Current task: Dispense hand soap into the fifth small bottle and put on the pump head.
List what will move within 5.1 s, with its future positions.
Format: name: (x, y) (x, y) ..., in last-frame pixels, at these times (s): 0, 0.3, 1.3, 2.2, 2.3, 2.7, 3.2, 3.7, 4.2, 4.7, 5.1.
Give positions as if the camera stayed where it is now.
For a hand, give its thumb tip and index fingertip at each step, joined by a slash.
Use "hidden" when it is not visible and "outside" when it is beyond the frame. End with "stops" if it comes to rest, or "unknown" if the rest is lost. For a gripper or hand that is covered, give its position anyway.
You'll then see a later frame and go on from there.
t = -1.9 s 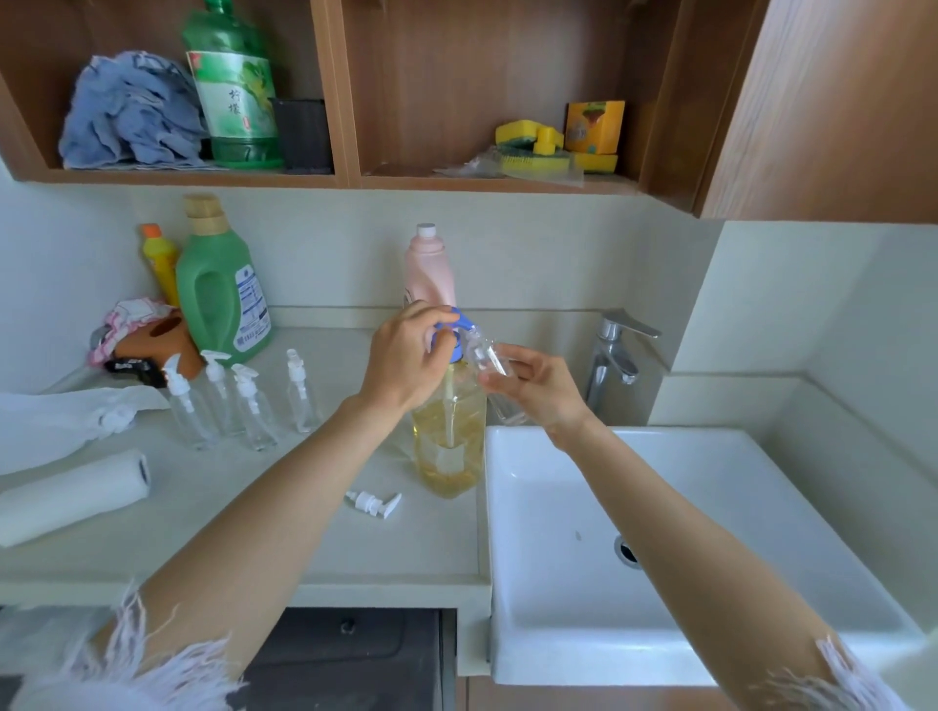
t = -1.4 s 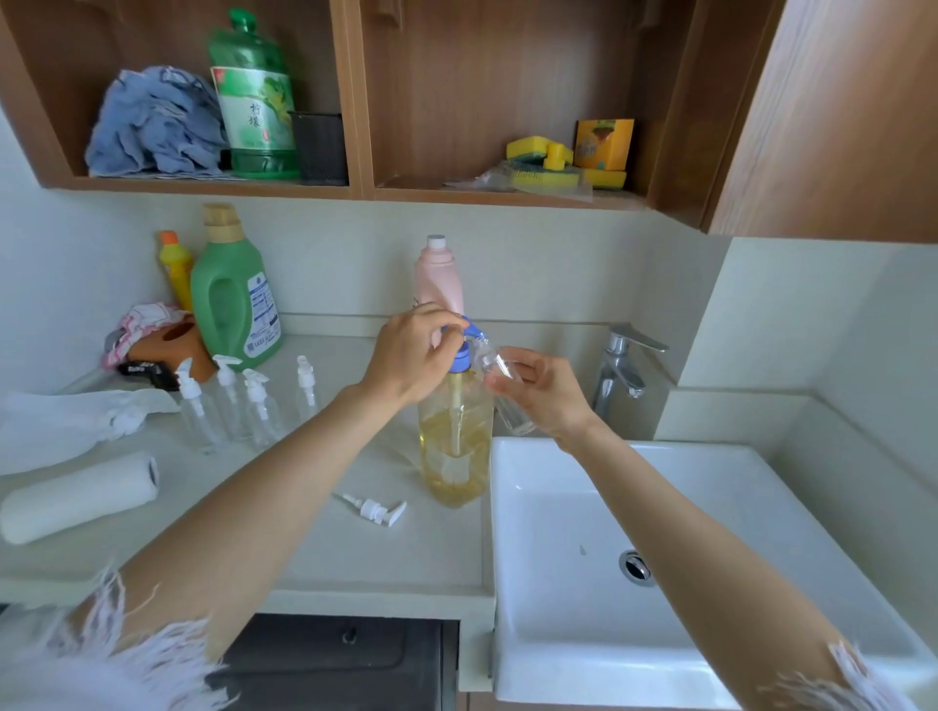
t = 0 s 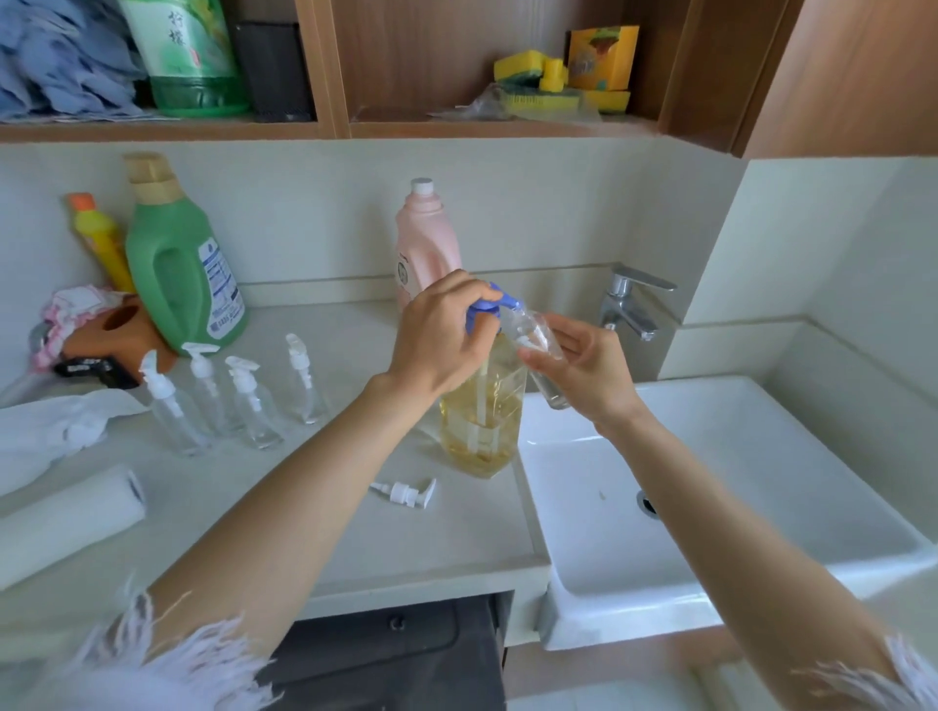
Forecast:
small clear plastic bottle: (538, 356) (547, 355) (537, 338) (542, 339) (542, 336) (546, 335) (535, 337) (535, 353) (534, 349) (547, 359) (541, 348)
left hand: (485, 307)/(500, 300) (493, 306)/(503, 293) (502, 273)/(506, 276) (497, 287)/(509, 282) (500, 283)/(511, 282) (499, 304)/(509, 301) (497, 286)/(509, 279) (488, 316)/(514, 299) (486, 289)/(505, 279) (495, 314)/(514, 303) (484, 291)/(504, 280)
right hand: (513, 350)/(526, 320) (516, 342)/(529, 316) (512, 333)/(521, 299) (517, 340)/(535, 302) (517, 336)/(536, 295) (516, 342)/(537, 305) (506, 335)/(531, 299) (505, 349)/(521, 317) (512, 336)/(516, 299) (521, 335)/(517, 300) (526, 321)/(517, 290)

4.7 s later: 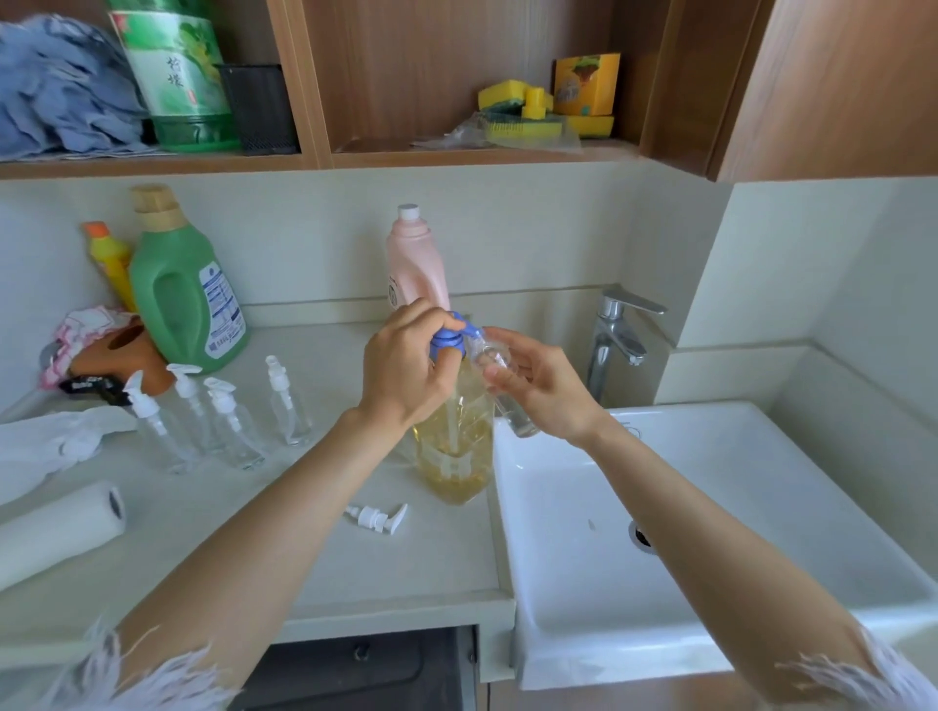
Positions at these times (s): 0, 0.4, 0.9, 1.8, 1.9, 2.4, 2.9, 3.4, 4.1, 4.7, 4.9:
small clear plastic bottle: (504, 387) (500, 375) (500, 383) (498, 370) (501, 374) (497, 371) (497, 381) (494, 374) (498, 386) (428, 432) (347, 428)
left hand: (448, 341)/(472, 330) (433, 320)/(461, 307) (450, 346)/(463, 331) (449, 322)/(465, 322) (454, 333)/(471, 331) (446, 307)/(463, 316) (449, 334)/(461, 328) (446, 301)/(463, 312) (449, 329)/(466, 325) (401, 453)/(418, 400) (357, 489)/(363, 433)
right hand: (478, 362)/(474, 327) (484, 348)/(477, 317) (486, 368)/(481, 328) (464, 361)/(489, 328) (468, 366)/(492, 334) (460, 365)/(489, 328) (460, 376)/(486, 340) (462, 371)/(488, 334) (458, 372)/(484, 338) (420, 422)/(421, 378) (348, 425)/(349, 377)

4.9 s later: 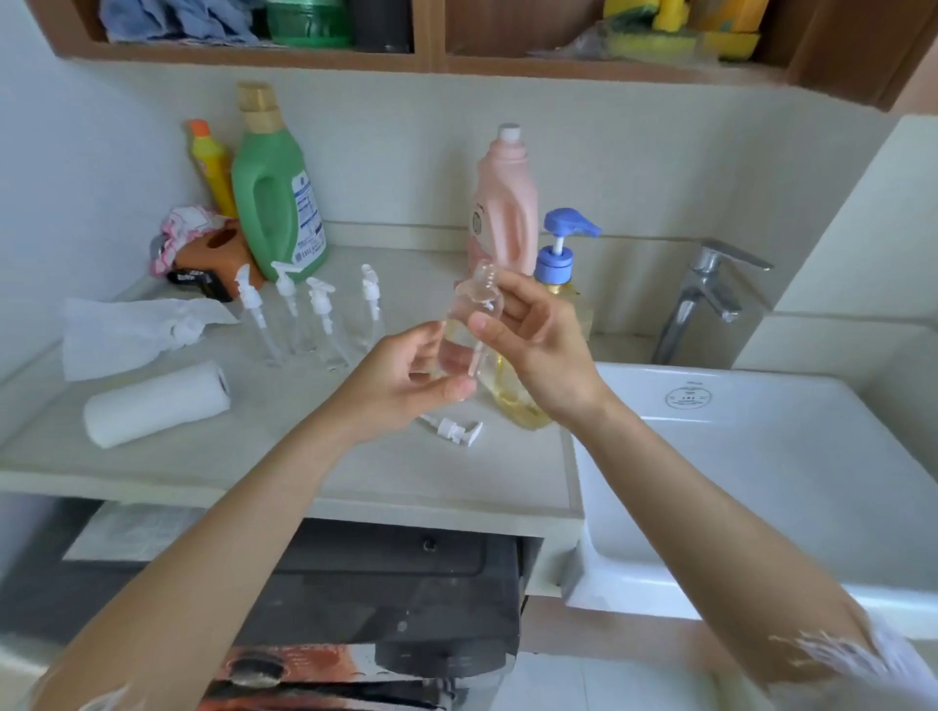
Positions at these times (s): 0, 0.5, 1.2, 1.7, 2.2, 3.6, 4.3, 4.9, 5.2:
small clear plastic bottle: (467, 327) (353, 382) (372, 428) (366, 430) (365, 434) (367, 435) (389, 427) (397, 418) (398, 408)
white pump head with tube: (453, 431) (453, 431) (478, 327) (440, 319) (368, 379) (373, 387) (392, 391) (399, 385) (405, 374)
left hand: (476, 383)/(474, 338) (394, 415)/(384, 393) (404, 442)/(392, 410) (395, 420)/(390, 388) (395, 418)/(394, 403) (407, 420)/(401, 398) (416, 419)/(403, 398) (427, 406)/(412, 375) (431, 397)/(415, 368)
right hand: (472, 322)/(475, 277) (432, 407)/(434, 380) (489, 315)/(481, 316) (435, 307)/(428, 311) (358, 399)/(391, 390) (353, 396)/(392, 384) (373, 381)/(402, 374) (397, 383)/(400, 361) (391, 369)/(400, 347)

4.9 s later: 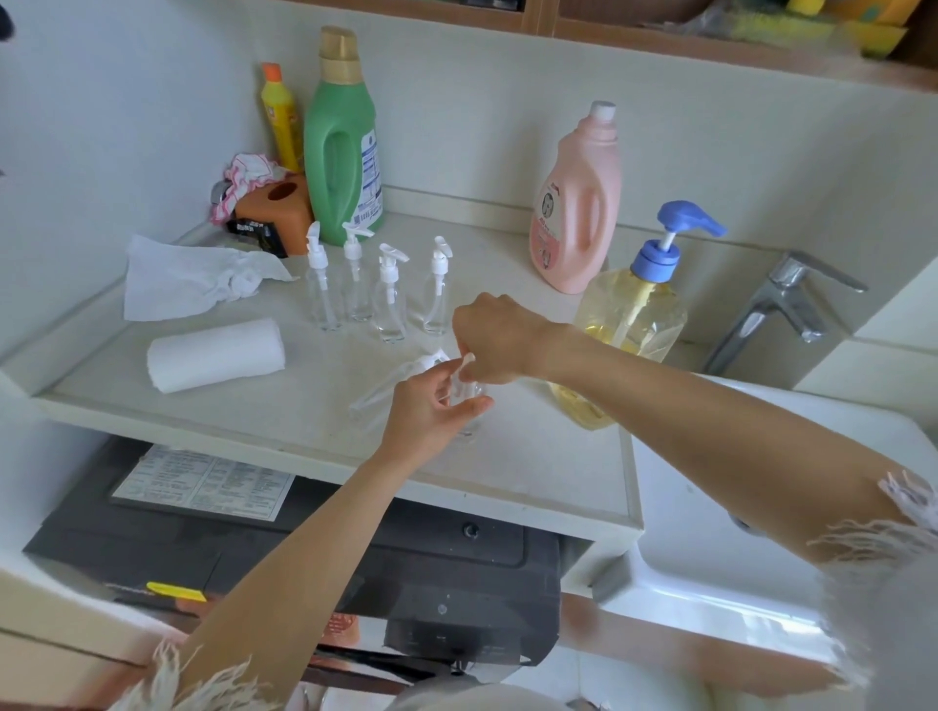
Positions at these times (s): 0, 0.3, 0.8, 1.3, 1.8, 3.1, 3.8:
small clear plastic bottle: (465, 403) (466, 393) (489, 349) (490, 359) stops
white pump head with tube: (465, 368) (470, 357) (497, 302) hidden hidden (501, 303) (501, 303)
small clear plastic bottle: (374, 394) (374, 394) (386, 386) (415, 370) (422, 391) (451, 422) (462, 408)
white pump head with tube: (427, 362) (427, 362) (427, 362) (458, 337) (470, 347) (517, 406) (513, 399)
left hand: (490, 393)/(475, 358) (494, 384)/(479, 352) (412, 398)/(391, 367) (444, 380)/(428, 335) (456, 397)/(445, 354) (453, 441)/(454, 400) (455, 427)/(458, 387)
right hand: (464, 366)/(467, 343) (458, 351)/(467, 329) (486, 322)/(488, 300) (440, 322)/(470, 355) (464, 350)/(472, 346) (504, 414)/(529, 408) (504, 401)/(498, 368)

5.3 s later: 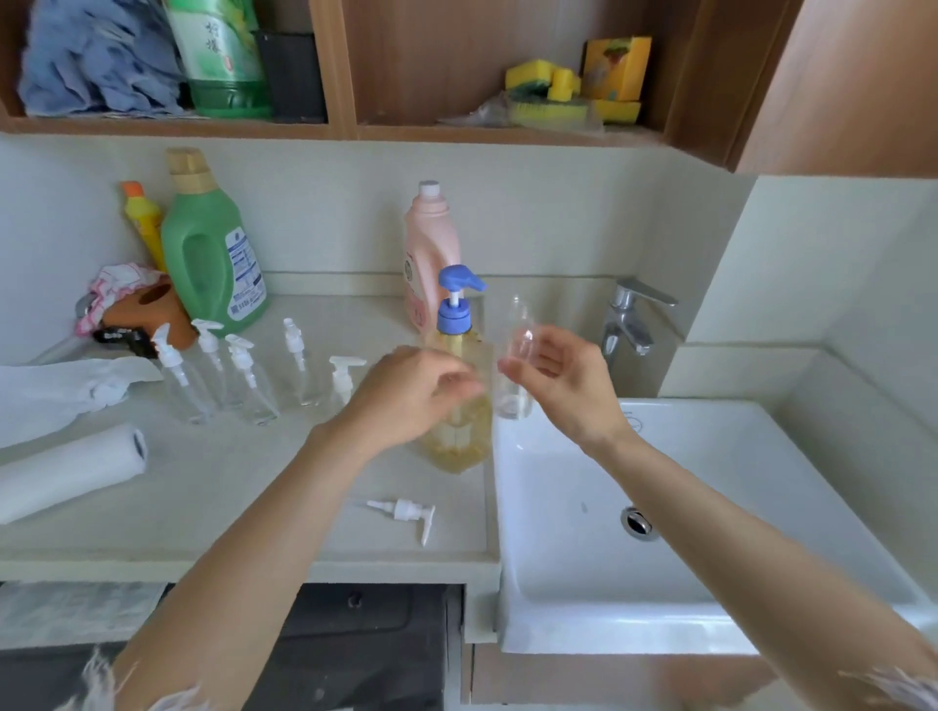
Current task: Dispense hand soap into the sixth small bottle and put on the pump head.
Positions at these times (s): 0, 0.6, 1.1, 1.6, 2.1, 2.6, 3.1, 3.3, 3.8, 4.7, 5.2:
small clear plastic bottle: (514, 362) (505, 327) (509, 336) (501, 320) (507, 331) (506, 333) (507, 324) (505, 328) (505, 327) (520, 334) (509, 336)
left hand: (481, 376)/(475, 368) (454, 287)/(460, 272) (452, 315)/(462, 292) (451, 280)/(458, 280) (465, 293)/(459, 284) (467, 310)/(457, 290) (462, 285)/(465, 277) (459, 309)/(462, 286) (469, 290)/(471, 280) (474, 282)/(477, 285) (467, 313)/(475, 298)
right hand: (499, 364)/(508, 348) (487, 336)/(498, 311) (491, 352)/(495, 317) (485, 335)/(498, 298) (487, 341)/(496, 305) (488, 346)/(497, 307) (487, 337)/(500, 297) (486, 339)/(496, 301) (488, 336)/(502, 299) (490, 323)/(505, 294) (490, 340)/(500, 306)

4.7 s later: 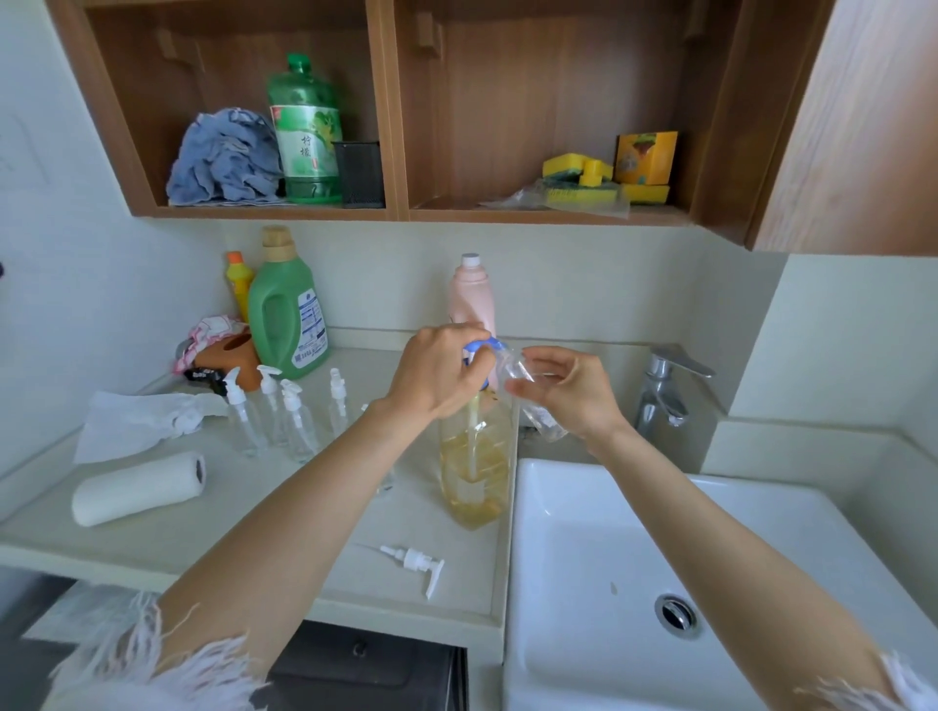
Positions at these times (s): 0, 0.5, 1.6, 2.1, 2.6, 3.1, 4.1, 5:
left hand: (482, 344)/(492, 347) (478, 371)/(492, 358) (474, 338)/(485, 339) (478, 365)/(488, 354) (479, 368)/(483, 354) (478, 349)/(486, 342) (469, 355)/(486, 353) (468, 350)/(487, 349)
right hand: (502, 382)/(520, 356) (504, 398)/(517, 367) (497, 388)/(510, 356) (502, 399)/(511, 364) (500, 393)/(502, 362) (496, 398)/(504, 355) (492, 402)/(510, 392) (496, 386)/(509, 369)

